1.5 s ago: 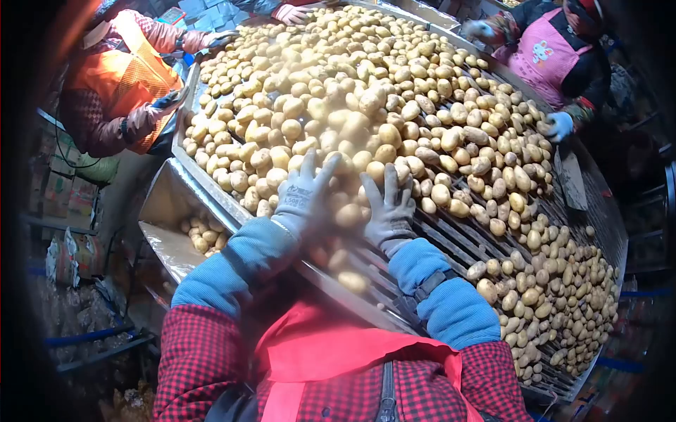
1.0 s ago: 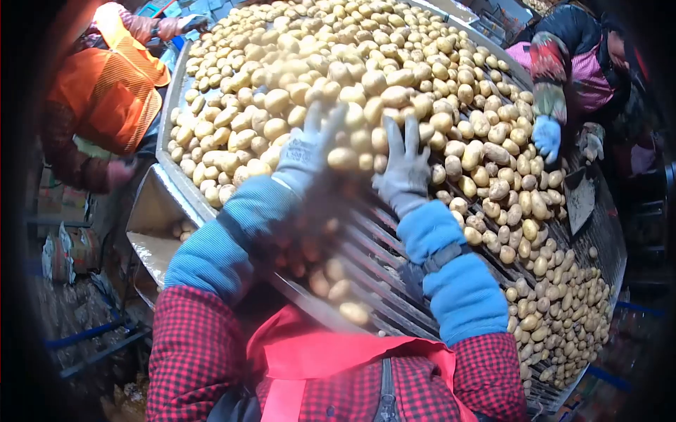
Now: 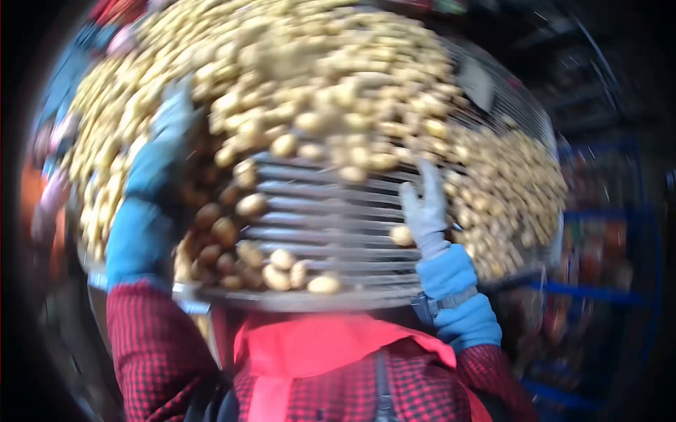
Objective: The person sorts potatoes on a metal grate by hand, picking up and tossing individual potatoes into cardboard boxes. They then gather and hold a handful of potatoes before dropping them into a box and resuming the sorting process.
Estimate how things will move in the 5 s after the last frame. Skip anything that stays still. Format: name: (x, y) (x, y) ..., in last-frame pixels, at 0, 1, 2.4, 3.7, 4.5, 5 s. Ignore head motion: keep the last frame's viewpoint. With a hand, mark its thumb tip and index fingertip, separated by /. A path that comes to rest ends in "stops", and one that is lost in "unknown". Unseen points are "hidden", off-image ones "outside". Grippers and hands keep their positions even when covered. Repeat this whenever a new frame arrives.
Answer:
left hand: (199, 105)/(188, 73) (343, 148)/(334, 124) (348, 156)/(349, 130) (344, 156)/(347, 130) (349, 153)/(349, 129) (447, 253)/(468, 237)
right hand: (405, 186)/(419, 162) (517, 238)/(520, 240) (534, 225)/(537, 223) (502, 165)/(509, 153) (500, 263)/(510, 248) (480, 257)/(493, 242)

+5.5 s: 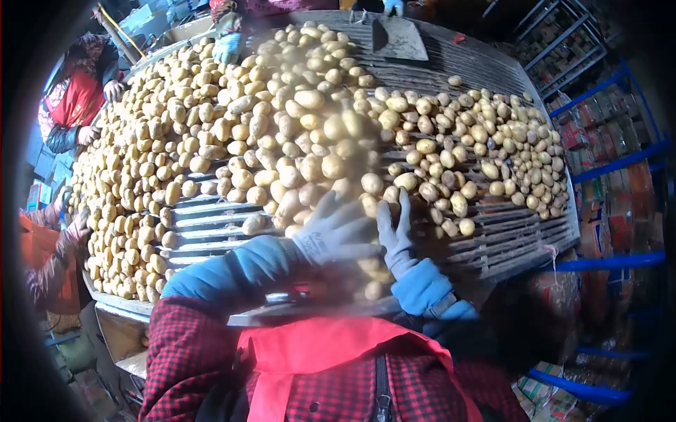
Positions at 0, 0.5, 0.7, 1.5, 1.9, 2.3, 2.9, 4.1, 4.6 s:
left hand: (351, 257)/(375, 249) (282, 120)/(282, 90) (234, 120)/(225, 99) (231, 120)/(220, 103) (231, 120)/(220, 103) (233, 120)/(222, 104) (230, 160)/(226, 137) (203, 296)/(207, 280) (197, 286)/(193, 265)
right hand: (378, 213)/(399, 194) (307, 105)/(341, 92) (364, 116)/(373, 96) (392, 119)/(403, 106) (334, 151)/(340, 124) (365, 196)/(378, 175) (370, 280)/(393, 249) (360, 245)/(374, 220) (287, 222)/(303, 190)

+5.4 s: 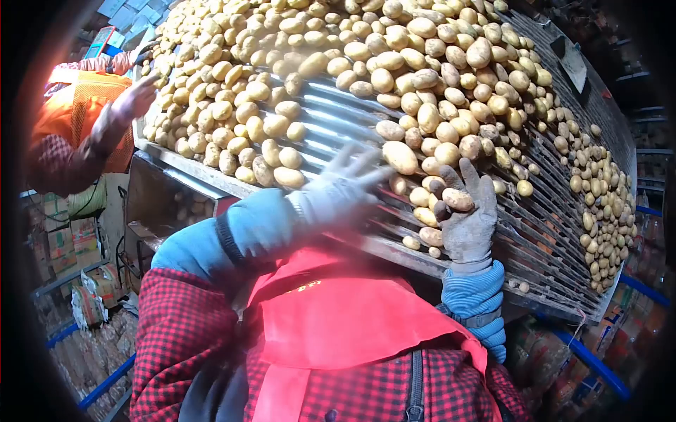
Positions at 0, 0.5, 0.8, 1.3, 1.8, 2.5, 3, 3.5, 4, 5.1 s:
handful of brownish potatoes: (457, 199) (404, 154) (413, 136) (405, 133) (405, 133) (406, 130) (405, 130) (407, 134) (391, 140) (406, 131)
left hand: (357, 215)/(371, 206) (239, 97)/(237, 85) (352, 54)/(363, 29) (381, 69)/(388, 53) (247, 60)/(253, 38) outside (364, 26)/(368, 7) (269, 91)/(278, 64) (313, 100)/(322, 88) (400, 115)/(429, 80)
right hand: (491, 179)/(461, 162) (438, 131)/(407, 117) (449, 117)/(417, 101) (440, 114)/(408, 99) (442, 112)/(408, 102) (436, 115)/(410, 102) (441, 114)/(408, 98) (439, 116)/(408, 101) (428, 109)/(387, 101) (444, 113)/(410, 97)

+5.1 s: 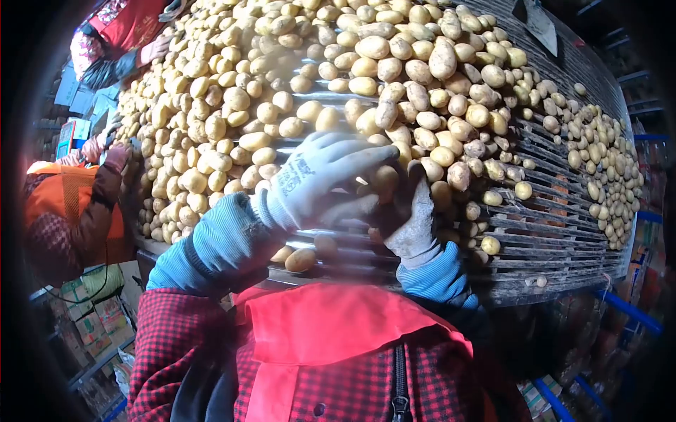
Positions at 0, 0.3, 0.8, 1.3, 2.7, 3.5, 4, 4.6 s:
handful of brownish potatoes: (384, 192) (394, 186) (416, 180) (424, 179) (461, 199) (477, 192) (471, 186) (470, 185)
left hand: (372, 193)/(393, 147) (377, 122)/(378, 74) (335, 151)/(345, 120) (249, 158)/(254, 135) (380, 156)/(406, 134) (350, 170)/(361, 159) (416, 186)/(410, 167) (400, 174)/(402, 155)
right hand: (421, 161)/(380, 149) (430, 161)/(390, 147) (459, 160)/(416, 136) (469, 167)/(427, 141) (504, 195)/(463, 162) (518, 197)/(493, 159) (513, 188)/(481, 152) (509, 185)/(483, 152)

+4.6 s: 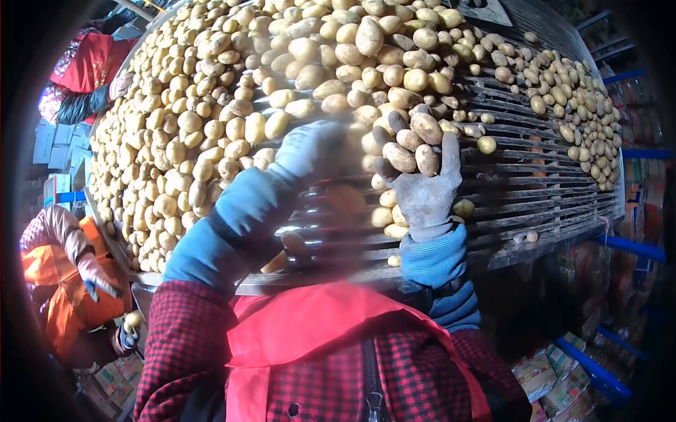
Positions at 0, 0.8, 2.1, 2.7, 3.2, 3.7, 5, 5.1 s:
handful of brownish potatoes: (414, 146) (339, 177) (256, 401) hidden hidden hidden hidden hidden
handful of small yellow potatoes: hidden hidden hidden hidden hidden (515, 207) (453, 232) (474, 233)
small potato: hidden (265, 235) (306, 379) (244, 391) (283, 303) hidden hidden hidden
left hand: (348, 155)/(347, 137) (256, 210)/(269, 191) (288, 382)/(291, 363) (242, 394)/(236, 384) (303, 330)/(290, 312) (424, 234)/(438, 203) (449, 263)/(477, 222) (481, 237)/(504, 194)
right hand: (456, 136)/(419, 110) (368, 138)/(320, 138) (240, 400)/(250, 401) (227, 382)/(226, 364) (278, 273)/(255, 288) (540, 195)/(517, 176) (496, 224)/(464, 202) (510, 221)/(479, 201)

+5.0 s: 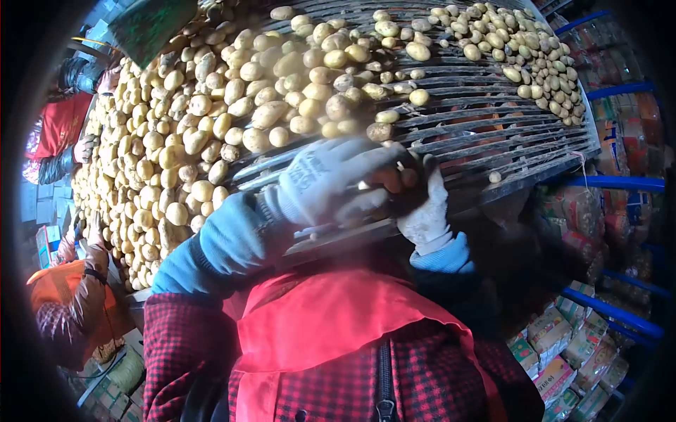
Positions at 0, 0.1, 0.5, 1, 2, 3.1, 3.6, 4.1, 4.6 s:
handful of small yellow potatoes: (393, 178) (415, 175) (474, 175) (467, 161) (462, 164) (411, 174) (317, 200) (387, 127) (549, 192)
left hand: (379, 198)/(395, 152) (405, 166)/(414, 118) (396, 158)/(408, 134) (387, 181)/(404, 142) (398, 160)/(405, 146) (208, 266)/(194, 257) (292, 413)/(289, 418) (193, 321)/(175, 319) (447, 160)/(474, 145)
right hand: (434, 161)/(398, 149) (449, 155)/(412, 144) (489, 153)/(466, 135) (479, 137)/(455, 125) (477, 139)/(448, 129) (418, 139)/(381, 142) (300, 169)/(276, 196) (392, 90)/(353, 98) (565, 187)/(555, 165)

